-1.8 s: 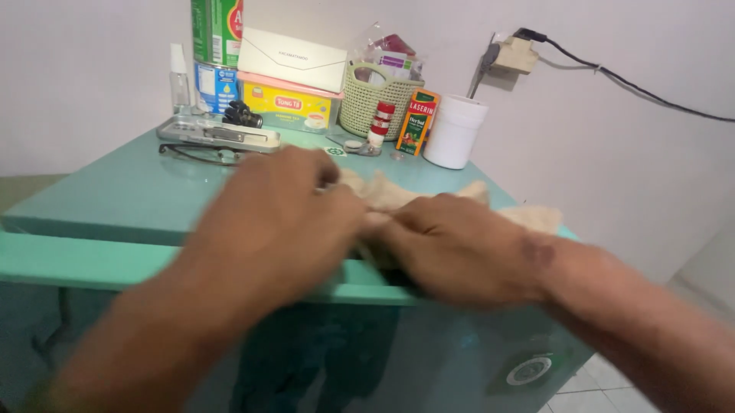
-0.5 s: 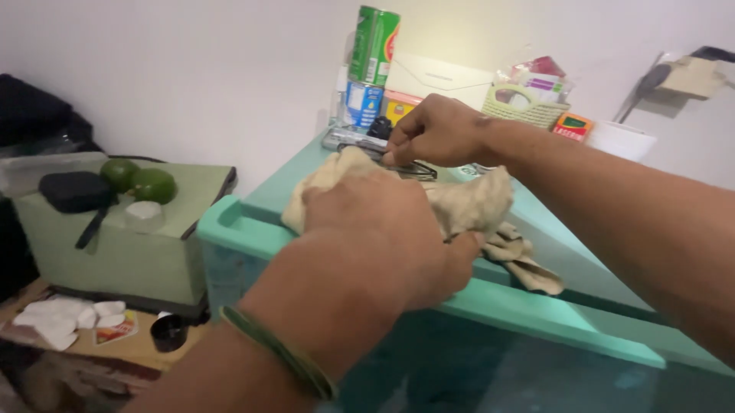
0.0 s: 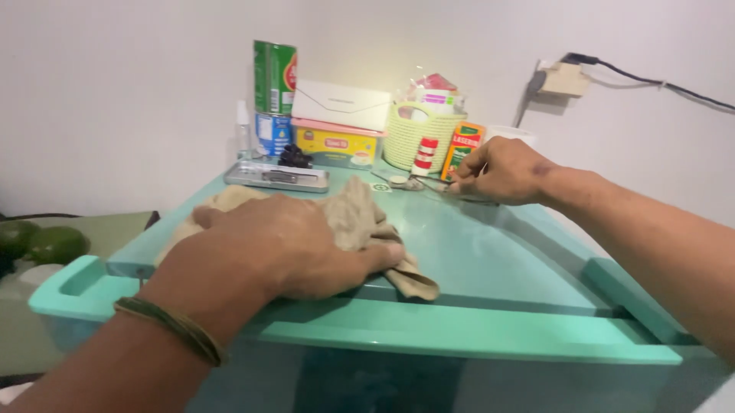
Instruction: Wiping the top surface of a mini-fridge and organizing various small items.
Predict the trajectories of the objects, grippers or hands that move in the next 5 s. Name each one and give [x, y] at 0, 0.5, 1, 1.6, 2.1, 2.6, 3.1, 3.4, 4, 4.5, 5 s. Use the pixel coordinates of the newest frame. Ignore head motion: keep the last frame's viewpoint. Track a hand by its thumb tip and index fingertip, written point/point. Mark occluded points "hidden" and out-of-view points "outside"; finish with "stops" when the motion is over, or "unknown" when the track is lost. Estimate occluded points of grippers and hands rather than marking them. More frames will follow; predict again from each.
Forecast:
beige cleaning cloth: [350, 218] [302, 228] [313, 214] [357, 274] [369, 250] [355, 258] [360, 210] [380, 228] [337, 194] [369, 220] [409, 230]
shallow metal tin with nail clippers: [277, 177] [277, 177] [277, 177] [283, 175] [298, 184] [292, 178] [265, 183] [229, 193] [172, 180] [257, 179] [247, 181]
left hand: [392, 249]/[318, 232] [290, 240]/[273, 254] [400, 232]/[377, 234] [222, 174]/[207, 160] [220, 187]/[223, 157] [219, 177]/[222, 159] [169, 176]/[186, 160] [114, 182]/[147, 172] [49, 171]/[90, 164] [177, 170]/[200, 159] [178, 178]/[195, 167]
right hand: [455, 193]/[471, 197] [488, 202]/[488, 192] [424, 156]/[421, 171] [266, 237]/[303, 236] [333, 198]/[353, 213] [301, 196]/[323, 215] [327, 138]/[344, 171] [299, 170]/[318, 171] [228, 189]/[261, 197] [373, 241]/[373, 233] [329, 172]/[339, 169]

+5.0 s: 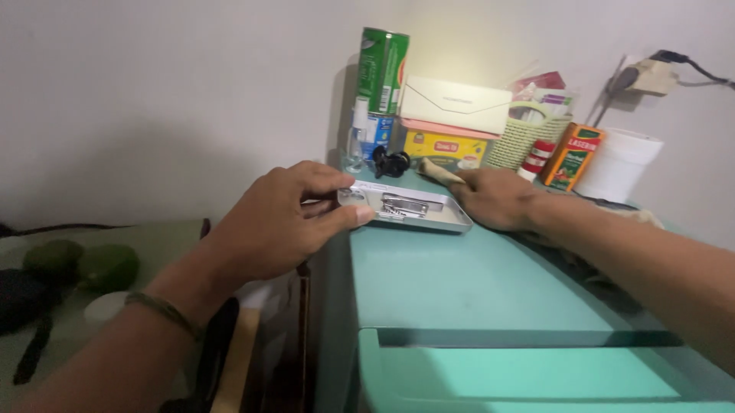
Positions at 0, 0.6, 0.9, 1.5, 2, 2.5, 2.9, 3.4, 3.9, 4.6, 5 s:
beige cleaning cloth: [563, 255] [673, 231] [671, 252] [667, 292] [696, 300] [518, 228] [507, 230] [651, 278] [575, 298] outside outside
shallow metal tin with nail clippers: [404, 206] [416, 209] [424, 212] [457, 223] [457, 223] [457, 223] [451, 216] [450, 210] [406, 203] stops
left hand: [366, 216]/[350, 192] [386, 218]/[366, 193] [420, 216]/[399, 197] [597, 271]/[539, 231] [521, 209]/[489, 194] [449, 185]/[419, 168] [465, 237]/[432, 189] [486, 231]/[448, 178] [541, 295]/[501, 274] [608, 306]/[555, 270] outside
right hand: [456, 186]/[455, 180] [647, 153]/[645, 168] unknown

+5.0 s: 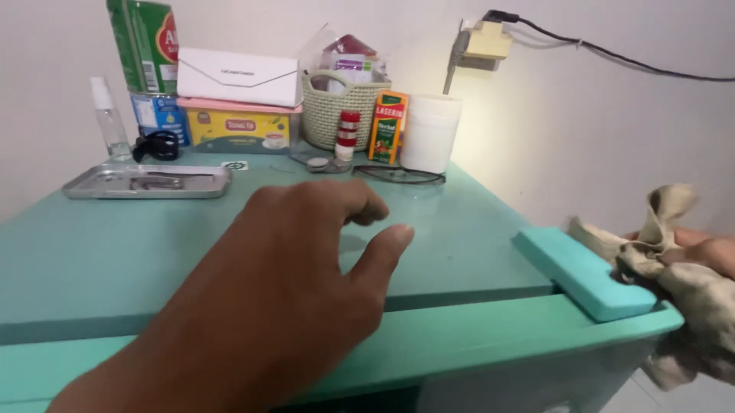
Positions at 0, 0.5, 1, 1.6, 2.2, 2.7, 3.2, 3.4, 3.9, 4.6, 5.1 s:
beige cleaning cloth: [577, 256] [530, 294] [533, 186] [539, 274] [580, 202] [625, 239] outside outside outside outside outside
left hand: [405, 230]/[367, 211] [398, 201]/[367, 200] [410, 219]/[380, 215] [415, 214]/[388, 218] [571, 221]/[523, 248] [682, 108]/[643, 131] unknown

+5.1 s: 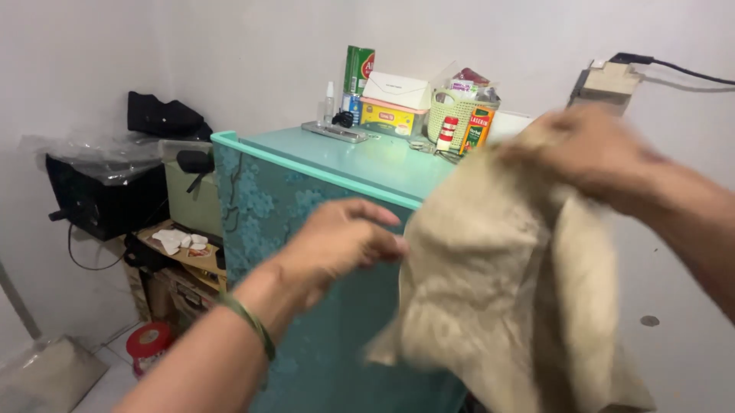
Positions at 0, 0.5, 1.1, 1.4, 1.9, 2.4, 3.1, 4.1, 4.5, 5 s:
beige cleaning cloth: [511, 281] [491, 286] [478, 284] [465, 281] [339, 234] [272, 146] [254, 176] [75, 174] [62, 172] [76, 281]
teal floral fridge door: [327, 310] [327, 310] [327, 310] [327, 310] [327, 310] [327, 310] [327, 310] [206, 201] [230, 243] outside
left hand: [400, 240]/[394, 227] [424, 282]/[412, 293] [420, 272]/[381, 269] [402, 238]/[357, 234] [282, 170]/[291, 187] [205, 125]/[212, 135] [216, 137]/[231, 147] [95, 125]/[111, 144] [81, 141]/[87, 153] [111, 238]/[114, 251]
right hand: [504, 167]/[519, 176] [430, 202]/[449, 202] [426, 201]/[438, 194] [373, 182]/[398, 182] [261, 133]/[282, 134] [324, 97]/[324, 100] [273, 131]/[277, 149] [192, 111]/[219, 120] [170, 125]/[192, 147] [51, 255]/[87, 291]

